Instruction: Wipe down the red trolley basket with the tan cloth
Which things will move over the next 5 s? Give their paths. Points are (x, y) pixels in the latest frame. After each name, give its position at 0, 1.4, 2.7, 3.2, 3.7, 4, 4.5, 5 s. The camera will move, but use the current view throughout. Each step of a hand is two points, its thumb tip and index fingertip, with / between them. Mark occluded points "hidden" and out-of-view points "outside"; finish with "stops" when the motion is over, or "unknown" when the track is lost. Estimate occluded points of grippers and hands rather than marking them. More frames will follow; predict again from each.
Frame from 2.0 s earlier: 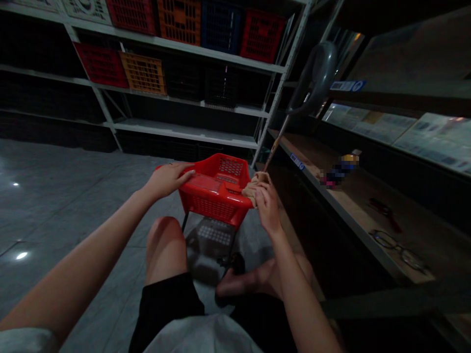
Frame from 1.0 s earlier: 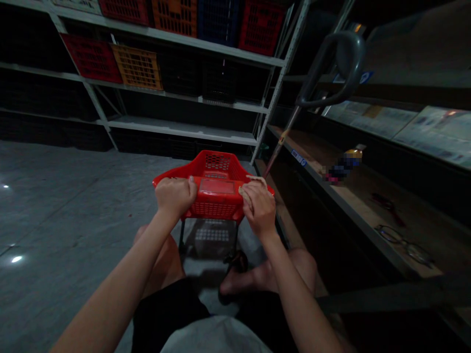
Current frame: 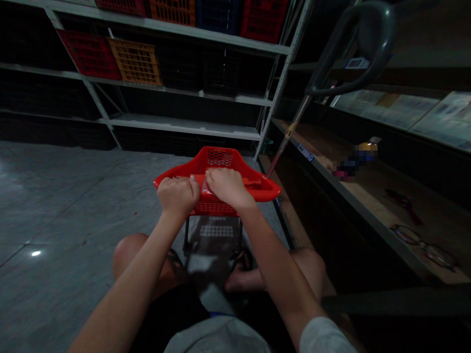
red shopping trolley: (216, 180) (214, 186) (210, 183) (202, 188) (201, 183) (202, 183) (205, 185) (206, 178)
tan cloth: (213, 179) (264, 181) (250, 175) (254, 174) (261, 161) (259, 183) (262, 173) (261, 174)
left hand: (192, 178)/(187, 187) (195, 185)/(191, 194) (231, 195)/(224, 206) (244, 197)/(239, 207) (248, 190)/(242, 201) (244, 194)/(239, 204) (255, 206)/(247, 202) (258, 201)/(251, 191)
right hand: (210, 173)/(212, 180) (261, 199)/(255, 186) (251, 184)/(239, 176) (255, 192)/(241, 189) (266, 164)/(255, 163) (259, 205)/(248, 196) (266, 173)/(256, 171) (265, 171)/(250, 176)

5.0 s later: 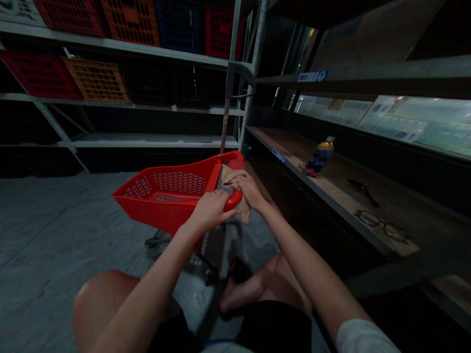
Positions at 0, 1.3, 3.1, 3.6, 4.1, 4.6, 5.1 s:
red shopping trolley: (180, 196) (186, 202) (190, 178) (190, 175) (193, 175) stops
tan cloth: (235, 183) (235, 194) (218, 198) (228, 174) (225, 175) (221, 177) (206, 178)
left hand: (236, 211)/(229, 202) (197, 215)/(188, 213) (181, 186)/(176, 191) (184, 187)/(179, 191) (189, 188)/(183, 192) stops
right hand: (238, 180)/(226, 187) (212, 203)/(212, 201) (227, 188)/(227, 187) (227, 174)/(228, 170) unknown

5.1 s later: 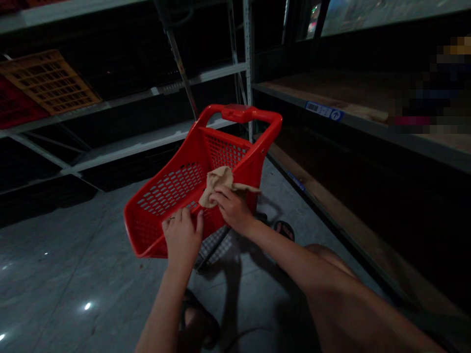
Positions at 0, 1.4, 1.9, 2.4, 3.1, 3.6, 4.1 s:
red shopping trolley: (200, 181) (194, 192) (192, 194) stops
tan cloth: (220, 184) (250, 175) (250, 181) (250, 186) (231, 176) (266, 156) (235, 195)
left hand: (199, 212)/(192, 216) (201, 214)/(195, 214) (201, 214)/(194, 212) (205, 216)/(198, 214) (207, 216)/(201, 215) stops
right hand: (221, 197)/(209, 198) (259, 168)/(258, 162) unknown

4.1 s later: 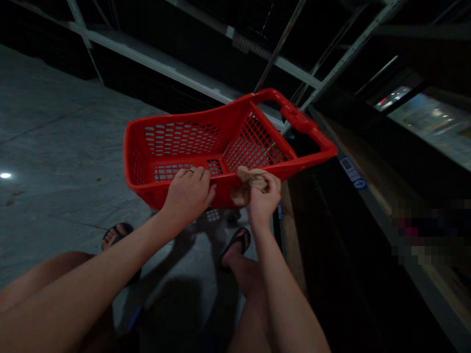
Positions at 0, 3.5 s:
red shopping trolley: (213, 155) (228, 156)
tan cloth: (249, 184) (233, 193)
left hand: (212, 186)/(207, 179) (185, 186)/(190, 178)
right hand: (256, 186)/(259, 176) (224, 195)/(226, 192)

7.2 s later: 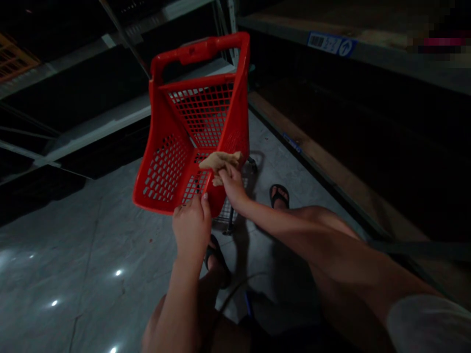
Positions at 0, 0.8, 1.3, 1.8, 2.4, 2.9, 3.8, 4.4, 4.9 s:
red shopping trolley: (197, 135) (196, 137) (190, 140) (187, 143) (194, 140) (193, 144) (190, 141) stops
tan cloth: (219, 163) (227, 190) (223, 181) (229, 184) (262, 169) (251, 189) (253, 175) (254, 166) (234, 180)
left hand: (205, 197)/(203, 205) (204, 196)/(199, 190) (205, 195)/(203, 199) (198, 199)/(195, 191) (230, 188)/(226, 183) (234, 188)/(231, 188) (234, 186)/(231, 183) (234, 186)/(231, 183) (231, 188)/(227, 189)
right hand: (219, 170)/(216, 169) (222, 198)/(219, 192) (220, 189)/(215, 177) (228, 186)/(230, 176) (260, 172)/(263, 164) (253, 177)/(254, 176) unknown

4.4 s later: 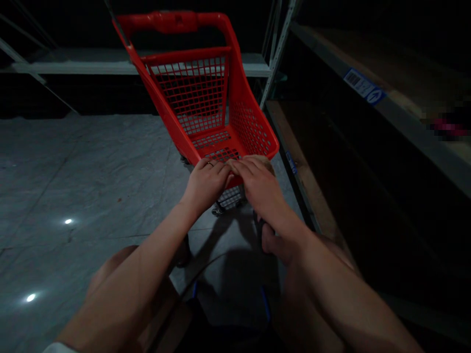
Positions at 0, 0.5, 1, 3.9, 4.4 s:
red shopping trolley: (205, 110) (204, 109) (198, 115) (180, 123) (175, 120)
tan cloth: (258, 162) (233, 168) (278, 147) (256, 177) hidden
left hand: (230, 174)/(228, 170) (227, 175)/(222, 174) (244, 186)/(234, 186) (226, 168)/(222, 166) (229, 163)/(230, 152)
right hand: (242, 175)/(226, 164) (240, 178)/(224, 163) (285, 158)/(282, 148) (248, 186)/(257, 176) unknown

